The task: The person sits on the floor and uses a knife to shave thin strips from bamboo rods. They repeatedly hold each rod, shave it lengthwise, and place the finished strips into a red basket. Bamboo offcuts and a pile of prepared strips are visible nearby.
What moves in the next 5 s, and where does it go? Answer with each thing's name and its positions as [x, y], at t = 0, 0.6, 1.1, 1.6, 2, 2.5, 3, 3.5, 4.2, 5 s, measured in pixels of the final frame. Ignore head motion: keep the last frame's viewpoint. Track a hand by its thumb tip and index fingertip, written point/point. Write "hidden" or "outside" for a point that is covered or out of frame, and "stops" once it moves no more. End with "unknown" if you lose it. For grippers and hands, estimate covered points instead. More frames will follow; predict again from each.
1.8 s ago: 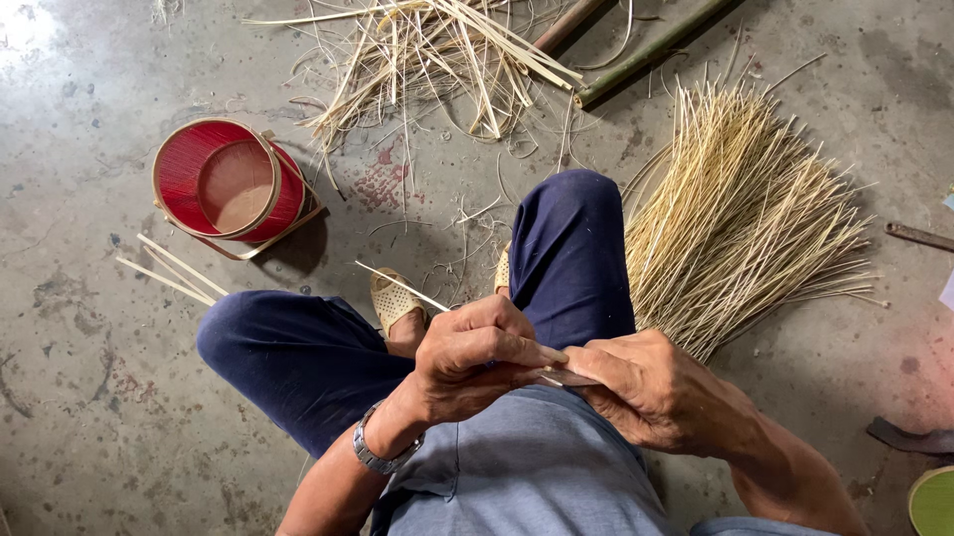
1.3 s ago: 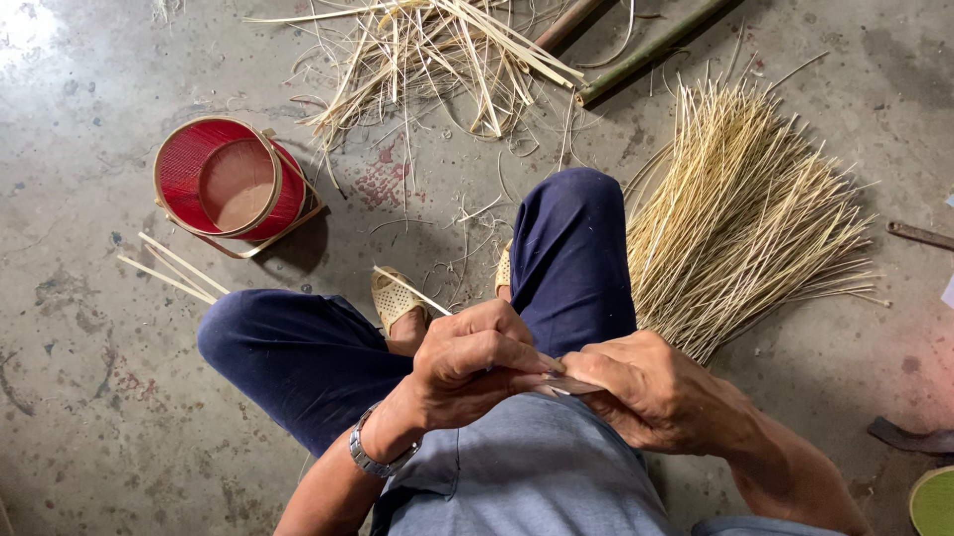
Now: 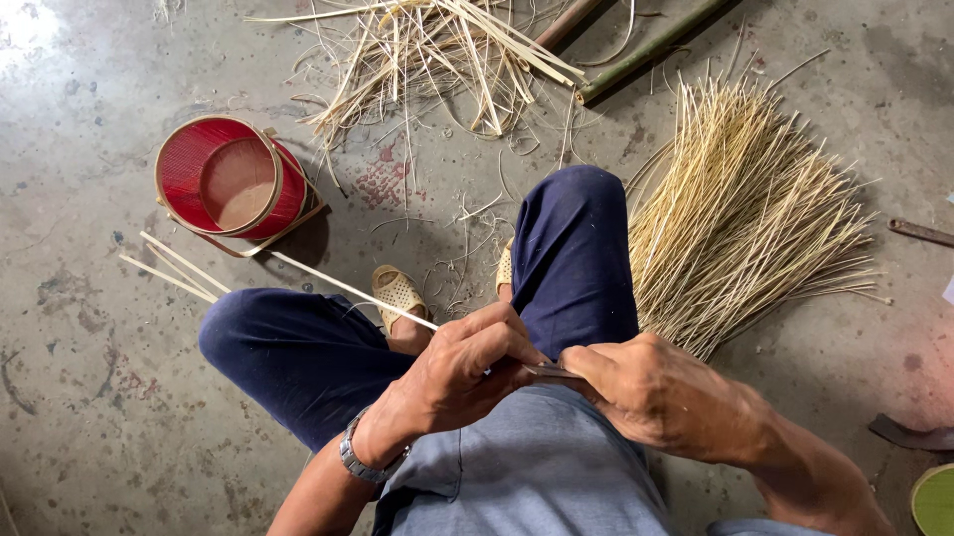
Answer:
knife with dark blade and wooden handle: [563, 375] [545, 375] [564, 340] [574, 320] [558, 332] [573, 331] [596, 315] [642, 274] [739, 247] [528, 265]
thin pale bamboo strip: [417, 320] [421, 321] [413, 321] [486, 323] [494, 322] [507, 326] [515, 303] [535, 265] [579, 251] [454, 267]
left hand: [537, 373]/[533, 357] [533, 382]/[529, 360] [525, 349]/[522, 330] [502, 335]/[504, 310] [521, 337]/[525, 317] [504, 335]/[506, 318] [506, 309]/[509, 295] [537, 276]/[536, 258] [607, 281]/[631, 221] [464, 244]/[456, 243]
right hand: [588, 390]/[599, 382] [564, 388]/[563, 372] [559, 359]/[574, 358] [574, 351]/[565, 345] [559, 350]/[550, 340] [576, 350]/[559, 339] [600, 333]/[577, 317] [601, 263]/[599, 240] [651, 250]/[654, 238] [504, 242]/[499, 244]

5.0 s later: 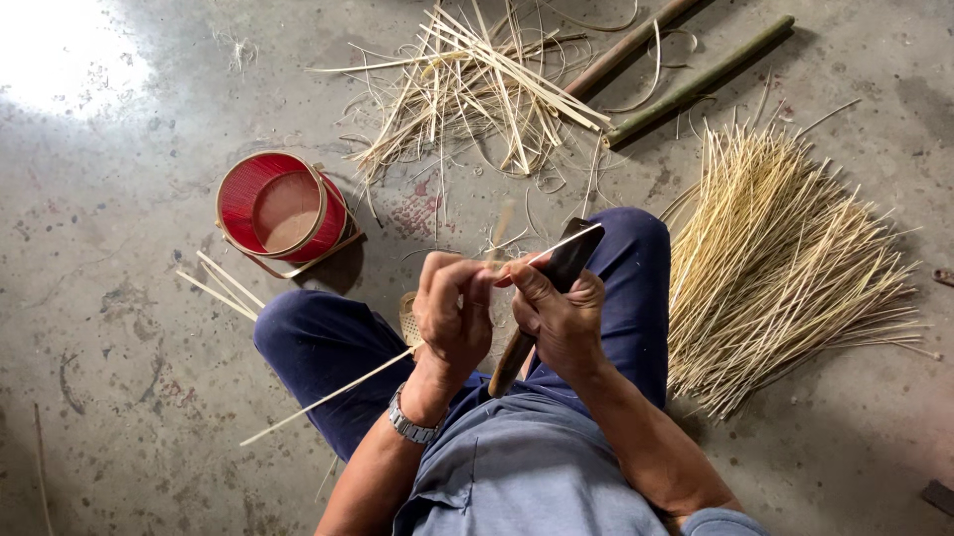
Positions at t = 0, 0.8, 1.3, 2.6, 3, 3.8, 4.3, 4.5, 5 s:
knife with dark blade and wooden handle: [546, 292] [563, 293] [637, 290] [540, 320] [619, 342] [666, 322] [660, 335] [659, 326] [630, 329]
thin pale bamboo strip: [477, 290] [482, 302] [549, 315] [350, 211] [410, 245] [466, 196] [472, 278] [509, 309] [466, 318]
left hand: [487, 270]/[480, 269] [434, 277]/[437, 271] [335, 312]/[346, 305] [131, 28]/[131, 12] [259, 140]/[255, 131] [307, 162]/[283, 149] [555, 319]/[567, 299] [554, 321]/[560, 298] [564, 332]/[569, 308]
right hand: [524, 270]/[520, 271] [546, 262]/[546, 264] [630, 255]/[629, 263] [500, 330]/[501, 344] [594, 368]/[593, 373] [624, 332]/[624, 337] [618, 346]/[605, 342] [611, 326]/[604, 321] [574, 326]/[577, 322]

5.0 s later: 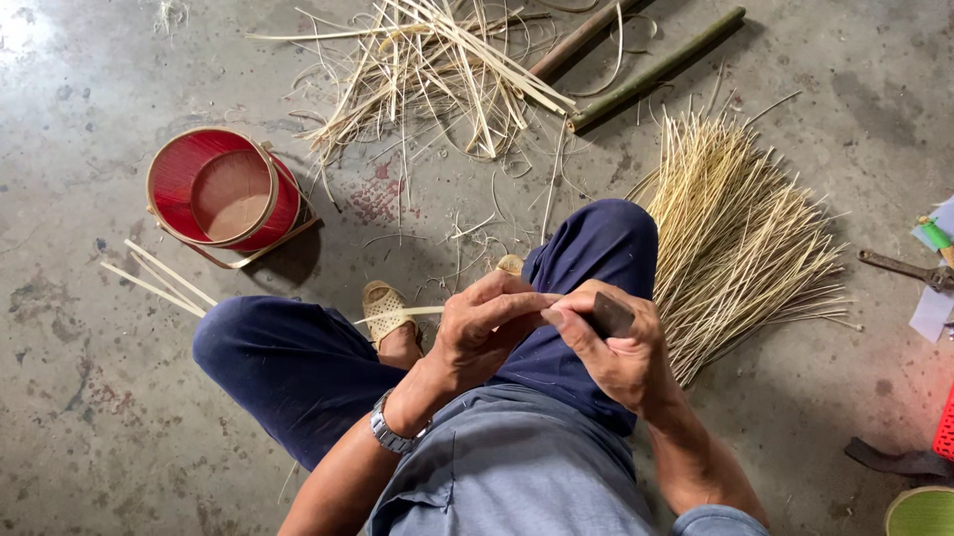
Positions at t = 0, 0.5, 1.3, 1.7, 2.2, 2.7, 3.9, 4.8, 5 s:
knife with dark blade and wooden handle: [611, 317] [584, 365] [579, 374] [577, 388] [562, 394] [562, 396] [679, 334] [674, 357] [662, 362]
thin pale bamboo strip: [444, 310] [442, 313] [451, 309] [461, 312] [454, 321] [458, 321] [502, 332] [469, 322] [476, 318]
left hand: [546, 322]/[552, 298] [537, 367]/[538, 341] [534, 379]/[529, 355] [535, 396]/[531, 367] [532, 401]/[534, 370] [530, 395]/[531, 372] [510, 348]/[476, 292] [580, 355]/[580, 335] [577, 356]/[572, 337]
right hand: [557, 315]/[559, 311] [587, 383]/[574, 359] [569, 390]/[559, 361] [571, 403]/[562, 374] [564, 415]/[558, 387] [563, 417]/[551, 387] [630, 323]/[629, 327] [636, 354]/[621, 337] [616, 353]/[610, 340]

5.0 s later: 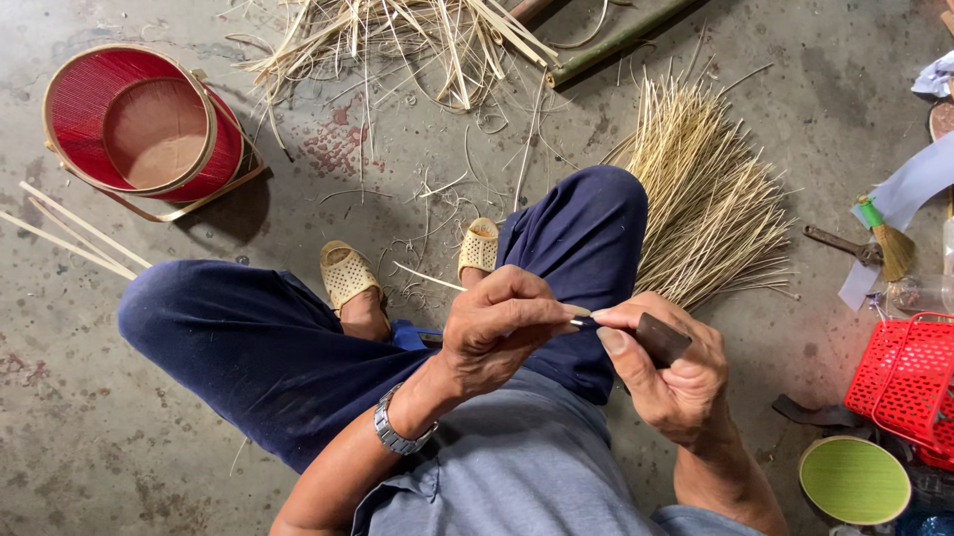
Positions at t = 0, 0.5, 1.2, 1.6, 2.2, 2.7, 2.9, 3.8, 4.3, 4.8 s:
knife with dark blade and wooden handle: [659, 341] [597, 355] [573, 371] [574, 369] [565, 378] [549, 385] [540, 382] [545, 343] [550, 337] [559, 338]
thin pale bamboo strip: [459, 289] [460, 291] [463, 292] [464, 292] [455, 302] [442, 309] [441, 312] [407, 290] [410, 291] [415, 300]
left hand: [567, 331]/[566, 313] [555, 358]/[557, 334] [546, 371]/[547, 346] [547, 373]/[548, 346] [544, 379]/[541, 355] [530, 384]/[529, 365] [530, 383]/[529, 362] [523, 350]/[506, 259] [527, 341]/[522, 272] [534, 346]/[522, 264]
right hand: [611, 330]/[605, 316] [592, 369]/[584, 343] [571, 387]/[556, 355] [570, 384]/[557, 356] [576, 393]/[565, 359] [565, 400]/[563, 379] [561, 399]/[562, 381] [544, 366]/[528, 320] [545, 361]/[536, 316] [547, 359]/[538, 313]

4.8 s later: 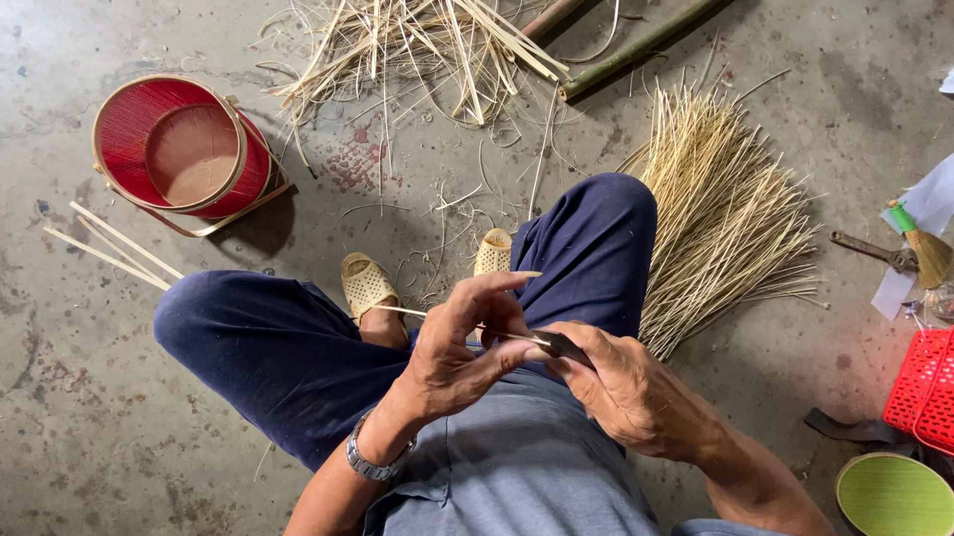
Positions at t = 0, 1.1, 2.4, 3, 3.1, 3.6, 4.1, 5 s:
knife with dark blade and wooden handle: [566, 350] [527, 329] [531, 325] [545, 327] [560, 321] [545, 274] [544, 278] [536, 280]
thin pale bamboo strip: [426, 314] [312, 300] [321, 289] [335, 293] [342, 290] [356, 307] [376, 281] [434, 237]
left hand: [541, 358]/[525, 278] [490, 236]/[449, 201] [460, 228]/[446, 219] [450, 222]/[443, 215] [465, 225]/[457, 218] [478, 231]/[473, 217] [449, 228]/[443, 218] [452, 237]/[437, 215]
right hand: [556, 372]/[545, 325] [482, 263]/[471, 258] [492, 257]/[468, 233] [504, 245]/[474, 222] [532, 234]/[491, 205] [525, 208]/[514, 214] [548, 194]/[537, 208] [548, 181]/[524, 207]

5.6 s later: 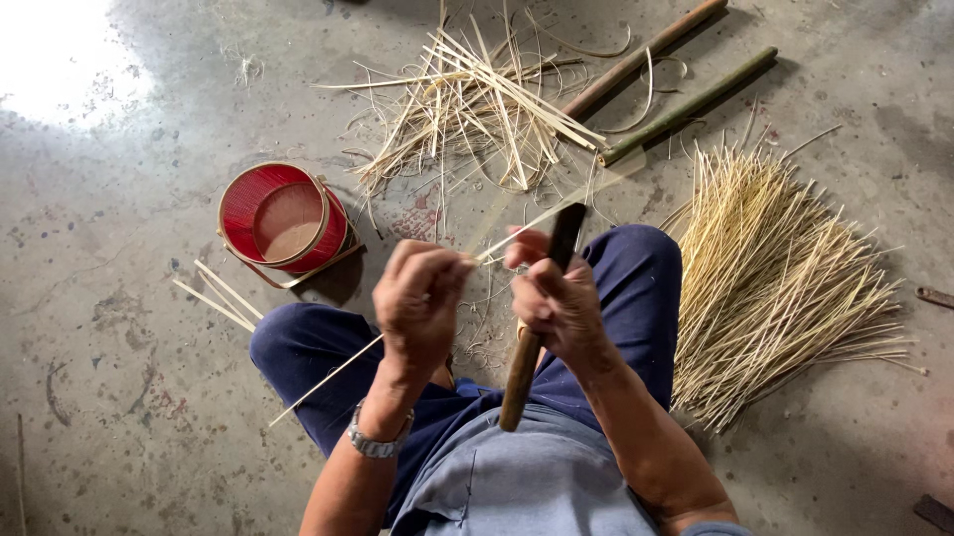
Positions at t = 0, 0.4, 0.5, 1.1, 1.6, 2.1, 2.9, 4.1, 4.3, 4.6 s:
knife with dark blade and wooden handle: [538, 316] [528, 300] [523, 304] [529, 306] [541, 301] [529, 308] [542, 308] [503, 329] stops
thin pale bamboo strip: [470, 266] [468, 269] [459, 270] [466, 278] [476, 270] [486, 274] [479, 286] [479, 282] [480, 282] [473, 288]
left hand: [467, 263]/[457, 260] [456, 273]/[453, 263] [444, 269]/[442, 261] [465, 281]/[454, 273] [468, 268]/[461, 265] [479, 276]/[471, 271] [471, 297]/[465, 284] [438, 297]/[429, 291] [435, 302]/[431, 299] [457, 300]/[446, 291]
right hand: [540, 252]/[514, 229] [521, 237]/[503, 243] [519, 232]/[500, 240] [541, 223]/[522, 235] [555, 222]/[538, 233] [513, 250]/[499, 253] [551, 244]/[533, 247] [493, 274]/[480, 277] [494, 270]/[481, 275] [488, 274]/[473, 274]

